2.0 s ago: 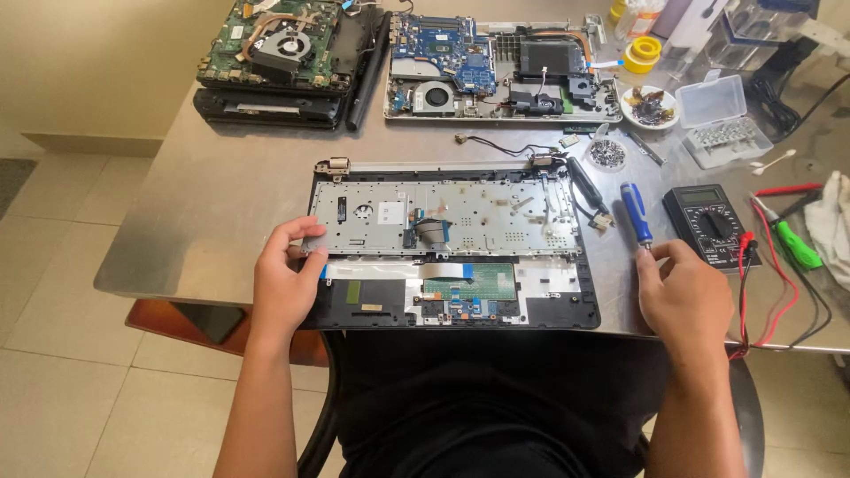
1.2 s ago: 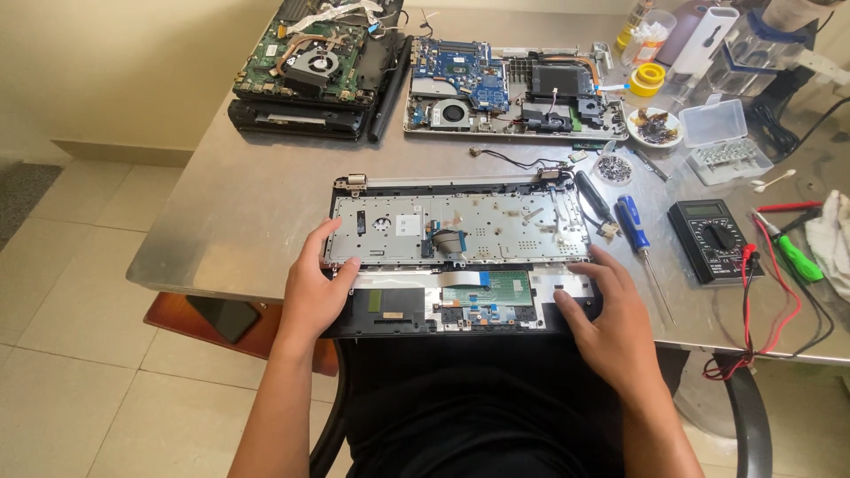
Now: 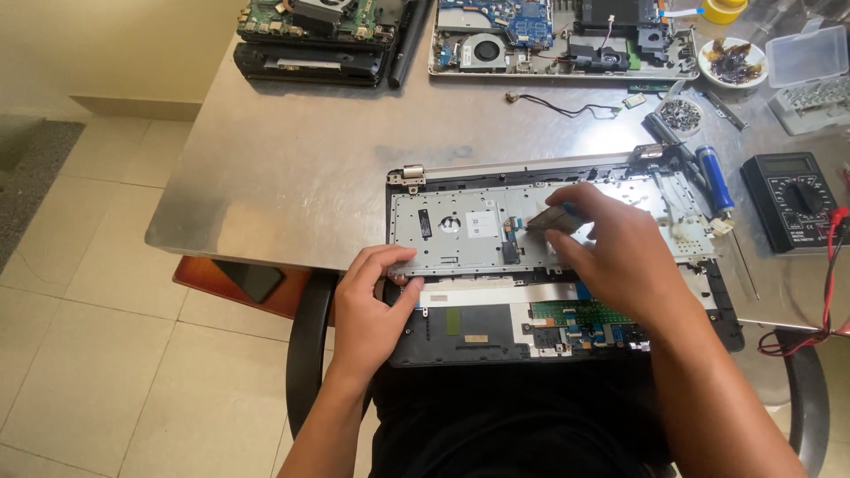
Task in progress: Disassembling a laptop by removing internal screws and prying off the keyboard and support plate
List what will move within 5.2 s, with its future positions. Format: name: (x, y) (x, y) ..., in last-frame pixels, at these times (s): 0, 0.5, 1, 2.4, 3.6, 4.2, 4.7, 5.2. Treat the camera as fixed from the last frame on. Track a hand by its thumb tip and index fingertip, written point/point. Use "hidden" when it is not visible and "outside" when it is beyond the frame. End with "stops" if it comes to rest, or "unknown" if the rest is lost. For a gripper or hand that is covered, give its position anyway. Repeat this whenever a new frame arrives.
left hand: (418, 280)/(414, 253) (414, 263)/(423, 263) (411, 252)/(415, 250) (401, 259)/(379, 206) (408, 255)/(398, 208) (408, 253)/(399, 209) (433, 203)/(426, 164) (611, 197)/(624, 173)
right hand: (556, 237)/(555, 196) (571, 222)/(543, 198) (553, 227)/(537, 211) (568, 282)/(558, 257) (679, 194)/(694, 196) (674, 215)/(681, 212) (693, 171)/(692, 159) (708, 135)/(727, 139)

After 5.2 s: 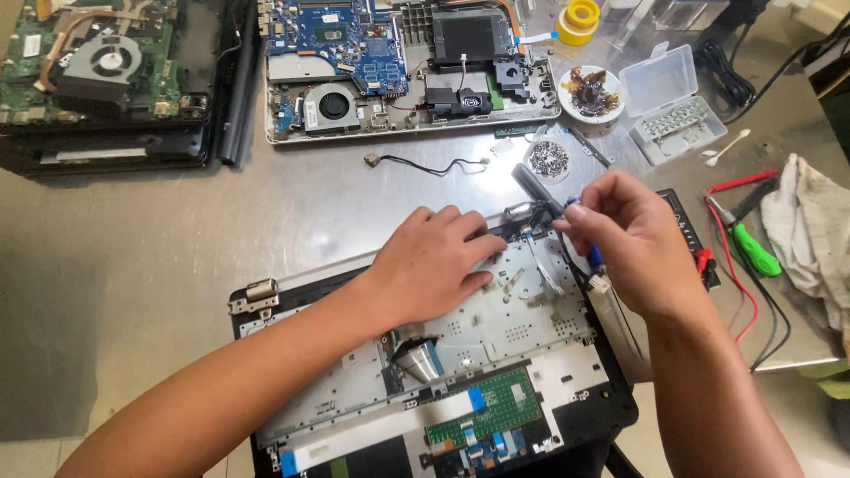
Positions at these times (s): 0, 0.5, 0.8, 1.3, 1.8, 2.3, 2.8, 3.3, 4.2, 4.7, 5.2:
black laptop palmrest chassis: (428, 372) (425, 333) (424, 327) (427, 334) (428, 338) (430, 360) (438, 370) (434, 372) hidden hidden (457, 347)
keyboard with silver metal backplate: (422, 339) (421, 319) (419, 316) (423, 321) (423, 321) (420, 333) (420, 331) (412, 334) hidden hidden (444, 311)
left hand: (487, 278)/(496, 249) (503, 266)/(514, 234) (498, 269)/(509, 234) (496, 275)/(510, 237) (496, 265)/(510, 231) (478, 233)/(483, 236) (335, 324)/(340, 330) (187, 431)/(185, 413) outside/(118, 424) outside/(121, 428) (131, 475)/(150, 417)
right hand: (568, 211)/(586, 216) (582, 181)/(597, 190) (589, 178)/(598, 187) (548, 232)/(551, 219) (543, 235)/(545, 226) (569, 252)/(571, 233) (563, 303)/(564, 289) (554, 309)/(556, 303) unknown

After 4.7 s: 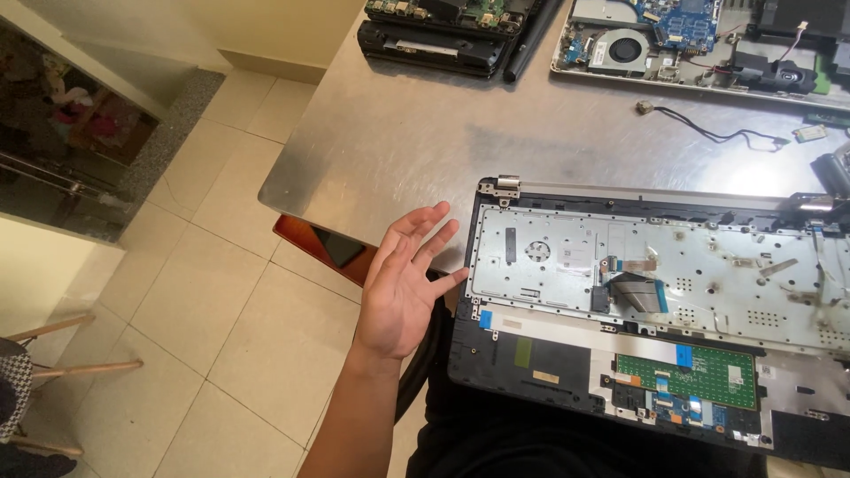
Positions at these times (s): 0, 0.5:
left hand: (406, 239)/(428, 213) (425, 245)/(439, 219)

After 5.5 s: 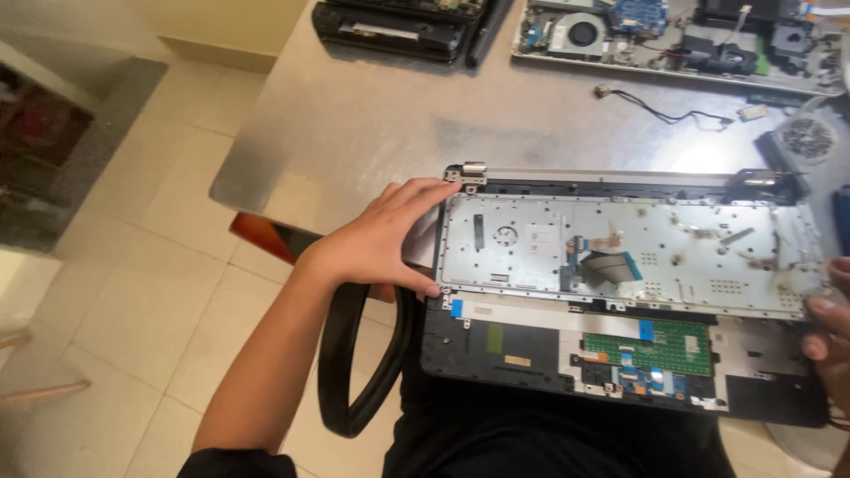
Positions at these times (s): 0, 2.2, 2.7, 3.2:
keyboard with silver metal backplate: (618, 252) (601, 263) (605, 263) (618, 261)
left hand: (435, 296)/(460, 186) (445, 301)/(424, 248) (448, 300)/(433, 257) (444, 290)/(432, 252)

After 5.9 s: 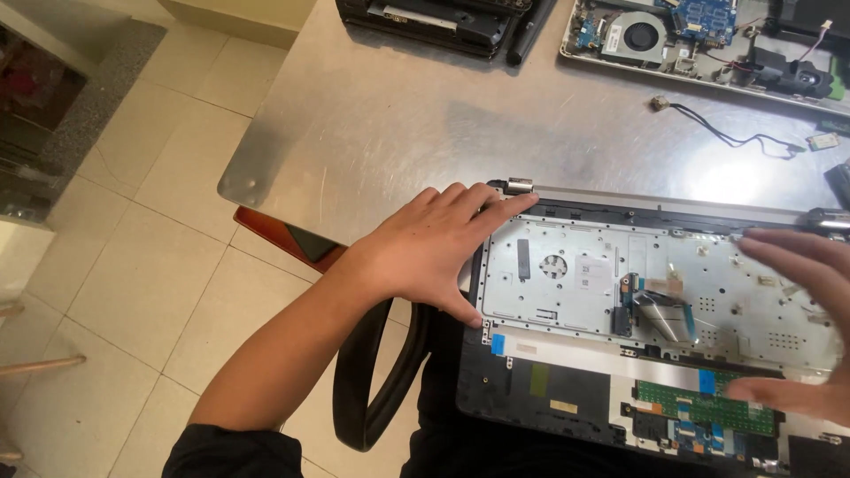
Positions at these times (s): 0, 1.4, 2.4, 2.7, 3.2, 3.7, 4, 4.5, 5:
black laptop palmrest chassis: (664, 332) (643, 311) (665, 327) (654, 336) (660, 363) (648, 373) (663, 384) (657, 335) (697, 303)
keyboard with silver metal backplate: (667, 292) (636, 257) (686, 278) (693, 304) (687, 343) (649, 356) (646, 365) (597, 327) (628, 321)
left hand: (477, 330)/(531, 195) (476, 314)/(489, 181) (488, 218)/(490, 161) (559, 214)/(564, 173) (547, 256)/(554, 237) (498, 306)/(512, 285) (470, 330)/(489, 311) (484, 400)/(480, 355) (547, 414)/(556, 423)
right hand: (726, 396)/(742, 239) (539, 238)/(588, 224) outside outside outside (786, 477)/(764, 424) outside/(827, 408) (849, 314)/(807, 300) (837, 191)/(820, 157)

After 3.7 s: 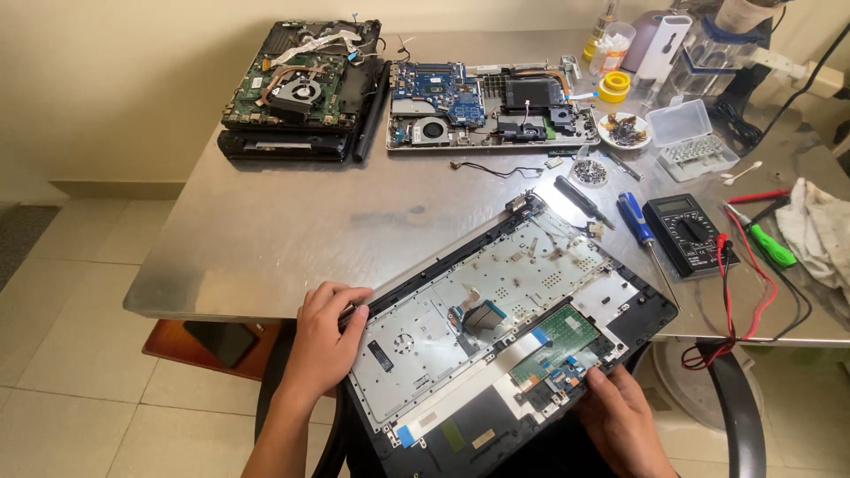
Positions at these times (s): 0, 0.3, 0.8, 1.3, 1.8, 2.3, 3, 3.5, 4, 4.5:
black laptop palmrest chassis: (498, 339) (495, 333) (486, 304) (497, 272) (482, 274) (479, 276) (464, 256) (455, 244) stops
keyboard with silver metal backplate: (475, 315) (459, 311) (435, 305) (455, 295) (463, 306) (481, 301) (464, 259) (452, 256) stops
left hand: (361, 310)/(372, 295) (342, 331)/(357, 316) (381, 400)/(375, 370) (435, 396)/(446, 403) (480, 414)/(484, 429) (535, 404)/(553, 379) (517, 328)/(540, 350) (530, 347)/(546, 350) (501, 261)/(508, 220) (489, 247)/(488, 206)
right hand: (593, 372)/(578, 345) (593, 334)/(575, 305) (546, 240)/(530, 242) (507, 178)/(504, 166) (463, 172)/(451, 142) (433, 168)/(419, 152) (415, 182)/(411, 175) (510, 202)/(506, 197) (573, 224)/(570, 212) (580, 233)/(578, 221)

